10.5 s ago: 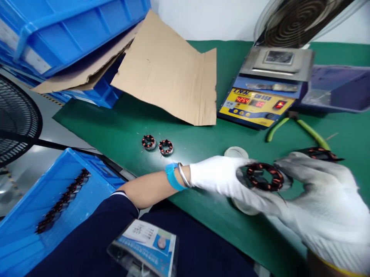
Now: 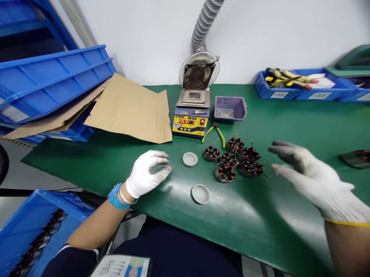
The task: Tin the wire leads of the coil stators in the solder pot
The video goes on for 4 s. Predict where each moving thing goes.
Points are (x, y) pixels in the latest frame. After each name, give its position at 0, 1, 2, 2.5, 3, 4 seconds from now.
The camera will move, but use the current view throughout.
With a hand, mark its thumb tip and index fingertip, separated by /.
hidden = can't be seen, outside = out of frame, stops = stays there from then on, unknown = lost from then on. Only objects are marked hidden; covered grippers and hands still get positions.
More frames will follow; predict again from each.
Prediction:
copper coil stator: (250, 168) (184, 161) (197, 167) (202, 170) (206, 176) (222, 163)
left hand: (170, 166)/(169, 165) (168, 144)/(178, 155) (174, 147)/(178, 163) (184, 156)/(189, 167) (190, 170)/(189, 177) (179, 153)/(174, 160)
right hand: (269, 163)/(268, 149) (179, 182)/(175, 180) (184, 169)/(185, 164) (187, 168)/(186, 164) (197, 183)/(192, 154) (205, 168)/(209, 159)

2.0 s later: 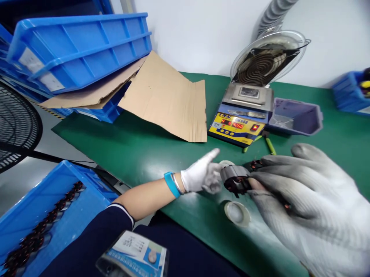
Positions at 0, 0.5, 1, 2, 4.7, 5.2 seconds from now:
copper coil stator: (236, 179) (239, 183) (242, 190) (260, 178) (277, 69) (233, 166)
left hand: (217, 151)/(221, 172) (237, 167)/(241, 182) (251, 189)/(237, 194) (224, 160)/(213, 166) (209, 143)/(205, 148) (252, 191)/(232, 157)
right hand: (250, 190)/(256, 185) (251, 188)/(254, 184) (244, 202)/(245, 166) (249, 184)/(255, 173) (280, 46)/(276, 83) (223, 173)/(237, 153)

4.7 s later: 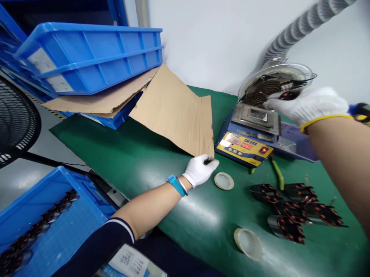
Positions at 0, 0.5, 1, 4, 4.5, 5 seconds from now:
copper coil stator: (287, 96) (246, 193) (167, 165) stops
copper coil stator: (286, 228) (286, 228) (286, 228) (256, 208) (269, 210) hidden
left hand: (219, 161)/(215, 166) (276, 227)/(247, 181) (175, 175)/(168, 159) (268, 228)/(254, 223) (274, 223)/(247, 219) (215, 162)/(215, 170)
right hand: (297, 77)/(287, 109) (237, 198)/(249, 176) (293, 253)/(302, 234) (250, 223)/(248, 199) (264, 216)/(275, 204) unknown

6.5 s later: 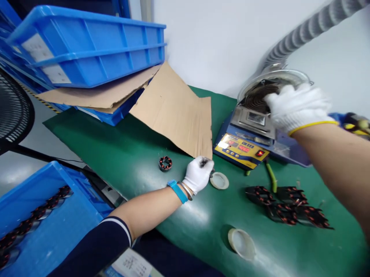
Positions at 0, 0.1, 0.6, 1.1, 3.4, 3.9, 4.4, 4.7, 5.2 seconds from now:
copper coil stator: (260, 195) (260, 195) (260, 195) hidden (249, 221) (255, 223) (246, 227) (251, 218) (254, 213)
copper coil stator: hidden hidden (275, 103) (248, 168) (172, 174) stops
left hand: (213, 162)/(211, 166) (214, 162)/(211, 165) (213, 162)/(211, 165) (250, 202)/(230, 166) (246, 195)/(263, 218) (269, 221)/(268, 228) (251, 208)/(250, 233) (255, 246)/(263, 218) (245, 184)/(234, 185)
right hand: (267, 96)/(280, 98) (261, 106)/(266, 105) (254, 107)/(272, 109) (239, 169)/(256, 154) unknown

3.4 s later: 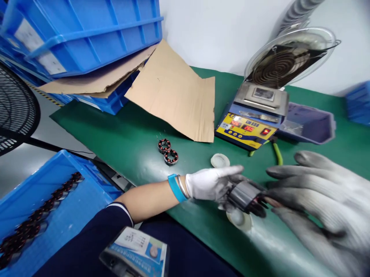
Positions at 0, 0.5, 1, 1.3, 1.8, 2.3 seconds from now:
copper coil stator: (246, 196) (250, 197) (243, 202) (249, 194) (254, 190) (257, 191)
left hand: (243, 171)/(257, 189) (261, 190)/(261, 198) (247, 182)/(243, 204) (248, 215)/(258, 190) (239, 158)/(230, 161) (250, 177)/(229, 180)

